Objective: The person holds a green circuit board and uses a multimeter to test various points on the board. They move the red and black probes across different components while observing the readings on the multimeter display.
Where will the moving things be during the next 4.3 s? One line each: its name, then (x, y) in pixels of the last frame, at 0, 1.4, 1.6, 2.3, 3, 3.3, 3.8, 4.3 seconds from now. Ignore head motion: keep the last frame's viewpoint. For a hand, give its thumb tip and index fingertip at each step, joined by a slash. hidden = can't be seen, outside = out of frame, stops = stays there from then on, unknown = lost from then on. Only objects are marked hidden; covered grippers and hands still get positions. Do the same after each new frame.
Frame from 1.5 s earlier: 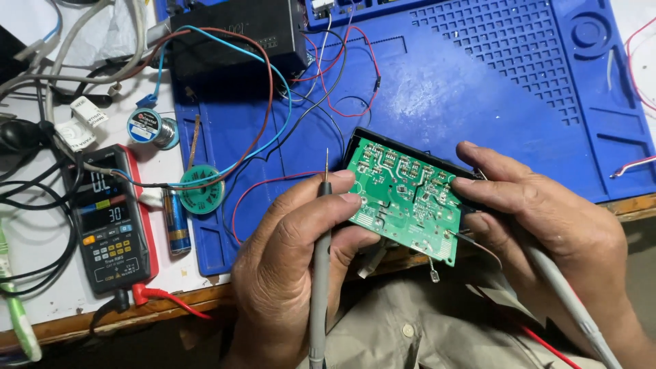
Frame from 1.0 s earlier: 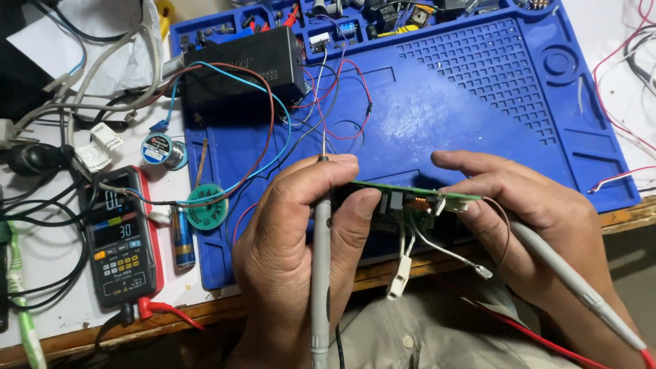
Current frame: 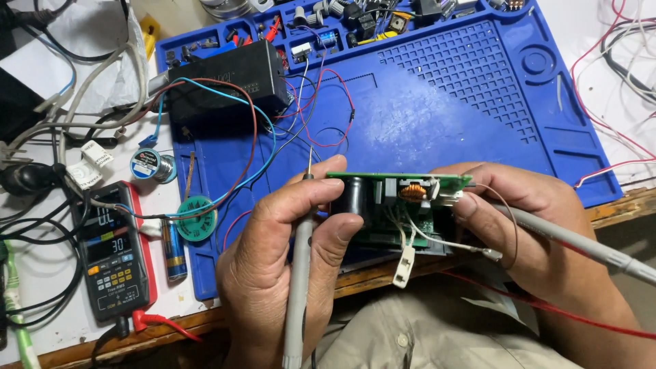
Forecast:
green circuit board: (399, 203) (360, 211) (366, 211) (358, 210) stops
grey probe with black tip: (300, 272) (317, 315) (329, 304) (321, 302) (328, 308) (327, 310) (327, 310) (334, 304)
grey probe with red tip: (574, 242) (518, 273) (499, 268) (478, 263) (477, 266) (478, 267) (476, 263) (468, 264)
left hand: (355, 218)/(334, 185) (354, 277)/(344, 257) (378, 274)/(344, 263) (362, 281)/(346, 266) (363, 273)/(349, 270) (363, 272)/(348, 271) (371, 279)/(348, 267) (383, 276)/(351, 257)
right hand: (456, 199)/(442, 212) (470, 256)/(450, 210) (441, 250)/(452, 221) (426, 254)/(425, 236) (425, 258)/(425, 240) (428, 259)/(429, 242) (425, 253)/(427, 234) (418, 254)/(421, 233)

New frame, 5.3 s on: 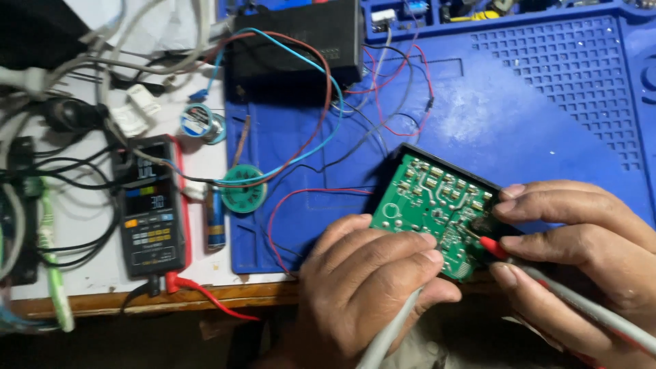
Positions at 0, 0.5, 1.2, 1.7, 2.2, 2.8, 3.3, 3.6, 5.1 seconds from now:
green circuit board: (436, 215) (411, 207) (433, 216) (447, 212) (448, 212) (445, 212) (445, 211) (445, 212) (397, 199)
grey probe with black tip: (400, 318) (408, 308) (393, 319) (439, 317) (439, 294) (426, 294) (424, 291) (423, 292) hidden
grey probe with red tip: (569, 296) (580, 301) (598, 310) (644, 306) (623, 300) (595, 291) (590, 288) (589, 289) hidden
left hand: (457, 288)/(433, 265) (442, 285)/(430, 261) (452, 297)/(428, 270) (503, 316)/(472, 263) (499, 296)/(463, 250) (483, 282)/(453, 247) (478, 280)/(451, 246) (477, 279)/(451, 247) (418, 289)/(428, 257)

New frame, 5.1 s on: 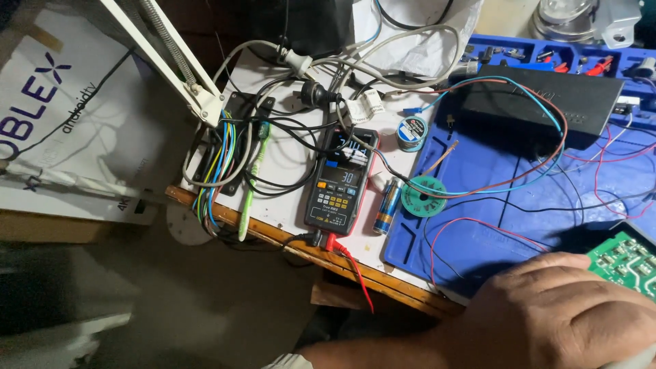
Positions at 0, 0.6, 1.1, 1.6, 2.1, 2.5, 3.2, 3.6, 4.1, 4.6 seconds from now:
green circuit board: (623, 262) (631, 262) (646, 292) (648, 297) (645, 300) (649, 303) (649, 301) (647, 299) (646, 302) (651, 300)
grey probe with black tip: hidden (647, 355) (612, 358) (630, 353) stops
left hand: (628, 348)/(637, 328) outside/(647, 331) outside outside outside outside outside outside stops

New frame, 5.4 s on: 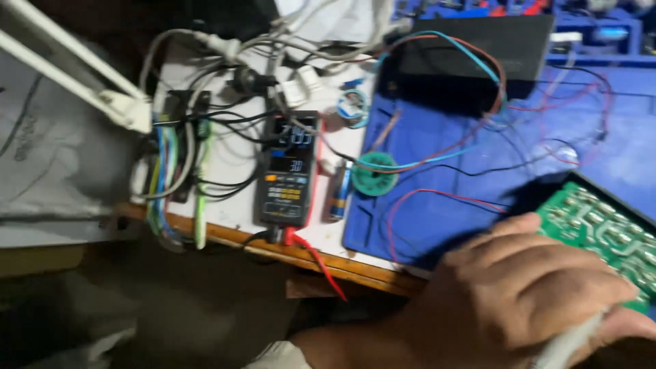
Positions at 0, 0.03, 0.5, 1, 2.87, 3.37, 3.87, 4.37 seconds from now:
green circuit board: (597, 236) (590, 222) (573, 206) (614, 238) (614, 247) (599, 233) (606, 250) (612, 257)
grey probe with black tip: (569, 343) (567, 338) (568, 331) (555, 336) (566, 342) (571, 343) (556, 344) (567, 337)
left hand: (639, 319)/(621, 288) (628, 315)/(613, 289) (601, 298)/(593, 289) (643, 314)/(619, 289) (655, 329)/(626, 290) (638, 323)/(627, 297) (650, 328)/(623, 294) outside/(618, 298)

